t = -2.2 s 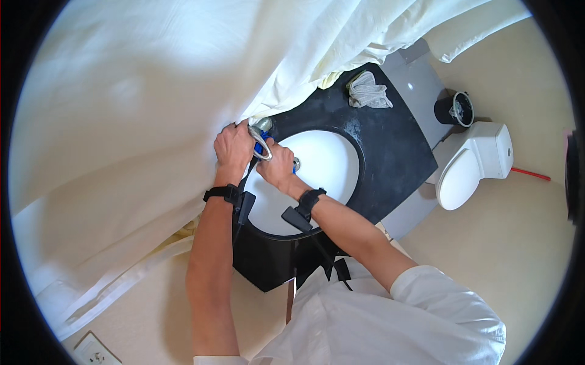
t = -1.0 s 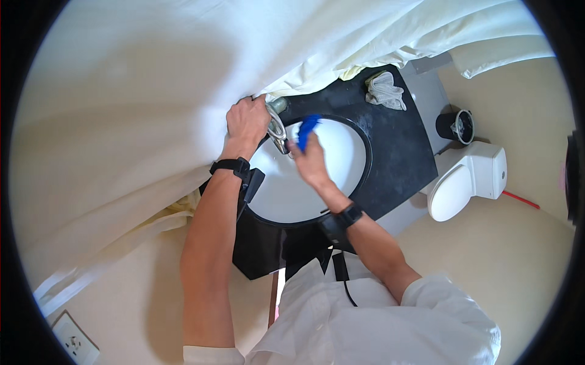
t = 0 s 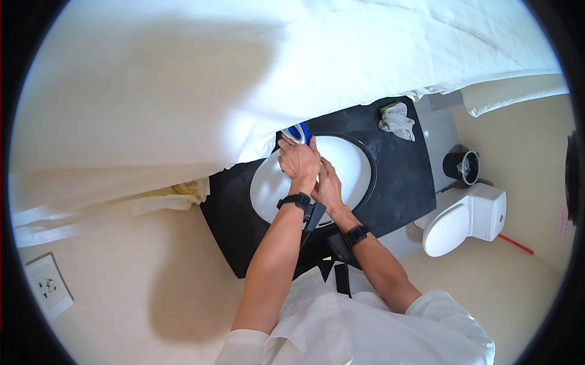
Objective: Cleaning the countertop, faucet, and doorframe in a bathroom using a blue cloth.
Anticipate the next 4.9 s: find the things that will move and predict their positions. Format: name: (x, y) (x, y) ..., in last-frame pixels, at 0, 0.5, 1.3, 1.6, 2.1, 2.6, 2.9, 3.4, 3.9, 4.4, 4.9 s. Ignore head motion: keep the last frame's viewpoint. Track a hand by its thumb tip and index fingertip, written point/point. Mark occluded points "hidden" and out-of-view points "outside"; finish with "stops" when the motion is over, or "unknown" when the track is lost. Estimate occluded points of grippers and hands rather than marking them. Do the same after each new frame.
blue cloth: (300, 134) (307, 148) (303, 151) (295, 154) (306, 148) (295, 153) (322, 199) (332, 177) (305, 140) (310, 166) (275, 133)
white draped sheet: (247, 78) (247, 78) (247, 78) (247, 78) (247, 78) (247, 78) (247, 78) (247, 78) (247, 78) (247, 78) (219, 73)
left hand: (311, 139)/(286, 138) (300, 128)/(292, 130) (299, 133)/(296, 133) (287, 129)/(294, 131) (296, 129)/(291, 139) (285, 141)/(296, 138) (310, 188)/(315, 188) (306, 166)/(309, 174) (287, 136)/(295, 141) (269, 145)/(266, 141) (253, 118)/(248, 114)
right hand: (314, 181)/(315, 161) (321, 182)/(320, 166) (333, 207)/(331, 197) (338, 214)/(335, 204) (338, 213)/(335, 205) (342, 215)/(338, 206) (344, 197)/(346, 183) (335, 170)/(332, 164) (298, 132)/(299, 124) (313, 165)/(314, 156) (278, 148)/(272, 132)

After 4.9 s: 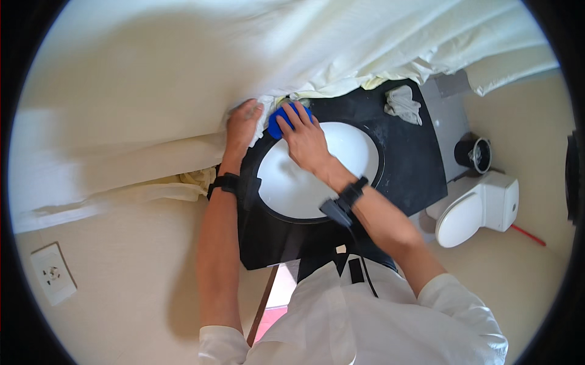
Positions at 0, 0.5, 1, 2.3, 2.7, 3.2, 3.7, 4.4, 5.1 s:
blue cloth: (285, 120) (290, 118) (297, 119) (284, 113) (292, 116) (312, 144) (300, 122) (284, 126) (286, 132)
white draped sheet: (229, 64) (251, 62) (251, 60) (249, 66) (243, 68) (247, 70) (249, 71) (243, 74) (240, 68)
left hand: (263, 106)/(258, 102) (275, 98)/(272, 113) (278, 101)/(284, 99) (269, 101)/(280, 100) (278, 118)/(279, 108) (256, 112)/(257, 104) (254, 114)/(254, 109) (256, 117)/(255, 113) (249, 119)/(250, 114)
right hand: (288, 134)/(282, 119) (297, 132)/(291, 114) (302, 107)/(302, 96) (290, 115)/(289, 108) (298, 125)/(294, 117) (315, 161)/(305, 156) (279, 130)/(280, 113) (290, 142)/(287, 125) (285, 146)/(284, 133)

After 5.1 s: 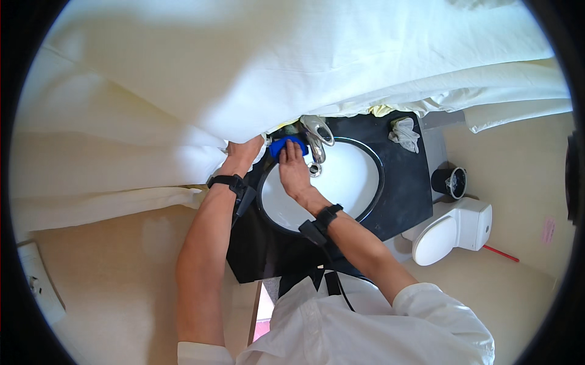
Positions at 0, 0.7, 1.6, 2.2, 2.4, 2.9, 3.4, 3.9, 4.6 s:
blue cloth: (287, 146) (280, 159) (299, 175) (307, 189) (313, 146) (311, 141) (326, 131) (336, 133) (317, 157)
white draped sheet: (256, 73) (253, 79) (250, 94) (259, 99) (253, 104) (261, 102) (264, 98) (275, 96) (271, 91)
left hand: (254, 128)/(255, 123) (257, 141)/(254, 137) (261, 134)/(261, 131) (278, 125)/(275, 120) (273, 121)/(267, 109) (276, 121)/(270, 114) (287, 112)/(278, 106) (278, 107)/(274, 101) (281, 114)/(279, 112)
right hand: (285, 160)/(285, 146) (286, 168)/(283, 159) (291, 170)/(294, 153) (323, 187)/(319, 177) (332, 146)/(327, 132) (302, 122)/(305, 110) (324, 104)/(330, 96) (320, 108)/(321, 103) (323, 142)/(329, 133)

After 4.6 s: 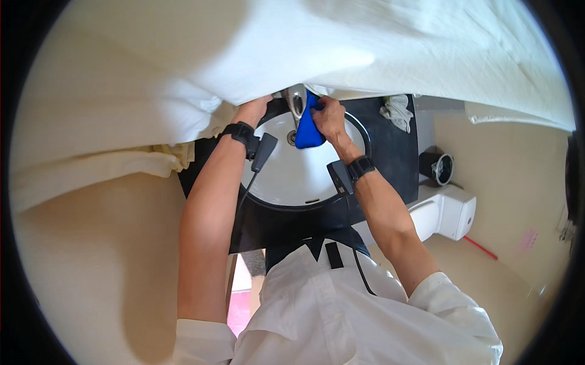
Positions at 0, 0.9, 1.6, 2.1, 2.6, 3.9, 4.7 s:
blue cloth: (309, 125) (288, 119) (310, 109) (309, 115) (303, 114) (294, 102) (301, 90)
white draped sheet: (270, 50) (258, 35) (256, 52) (267, 43) (270, 46) (267, 23) (267, 23)
left hand: (276, 75)/(274, 73) (271, 80)/(276, 82) (274, 66)/(273, 73) (284, 63)/(280, 62) (292, 88)/(294, 81) (289, 103)/(283, 98) (286, 115)/(290, 105)
right hand: (317, 110)/(324, 102) (296, 89)/(298, 77) (308, 92)/(320, 88) (306, 95)/(314, 95) (307, 86)/(316, 86) (299, 88)/(312, 84) (294, 102)/(305, 87)

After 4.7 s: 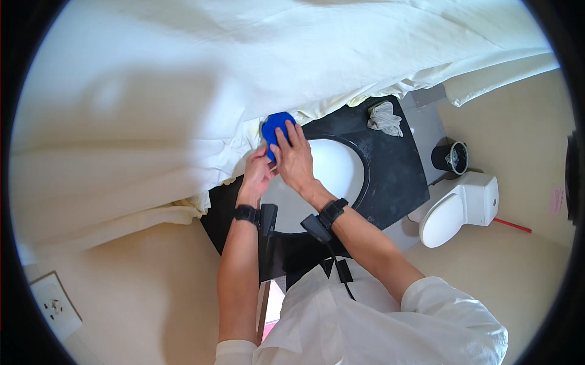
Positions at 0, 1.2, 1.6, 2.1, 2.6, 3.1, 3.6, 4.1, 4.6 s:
blue cloth: (277, 130) (280, 134) (280, 137) (299, 151) (279, 139) (280, 155) (307, 171) (296, 146) (300, 151)
white draped sheet: (233, 73) (231, 72) (231, 71) (235, 52) (235, 52) (235, 52) (254, 47) (246, 47) (249, 50)
left hand: (273, 155)/(275, 145) (255, 124)/(256, 124) (251, 124)/(261, 126) (267, 134)/(266, 133) (270, 143)/(270, 148) (267, 147)/(264, 154) (259, 122)/(260, 129) (251, 119)/(244, 124) (252, 120)/(248, 126)
right hand: (273, 143)/(280, 127) (270, 147)/(275, 130) (272, 155)/(269, 139) (304, 137)/(302, 137) (282, 128)/(282, 135) (275, 139)/(275, 146) (299, 150)/(304, 146) (275, 127)/(272, 122) (275, 132)/(274, 126)

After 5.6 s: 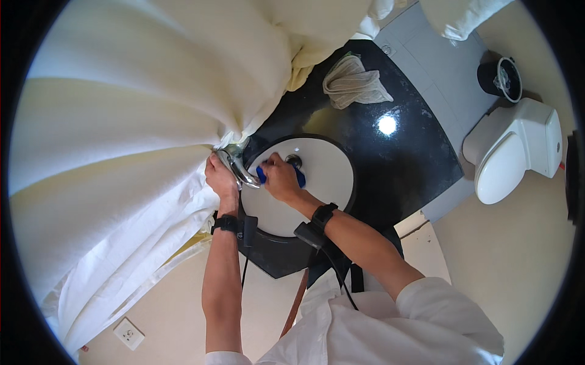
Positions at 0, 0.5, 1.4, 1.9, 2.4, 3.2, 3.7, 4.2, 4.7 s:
blue cloth: (274, 174) (265, 165) (248, 164) (288, 197) (282, 205) (269, 151) (269, 146) (278, 146) (270, 156)
white draped sheet: (146, 128) (152, 128) (158, 116) (157, 194) stops
left hand: (212, 154)/(215, 153) (212, 151)/(218, 148) (215, 147)/(224, 145) (248, 197)/(256, 191) (268, 201)/(269, 196) (255, 166)/(248, 165) (250, 165)/(247, 162) (252, 168)/(248, 163) (249, 175)/(244, 171)
right hand: (263, 175)/(259, 168) (263, 165)/(258, 158) (249, 168)/(245, 166) (284, 203)/(278, 189) (294, 223)/(289, 202) (272, 135)/(269, 117) (277, 130)/(277, 110) (293, 119)/(288, 109) (290, 121)/(288, 110)

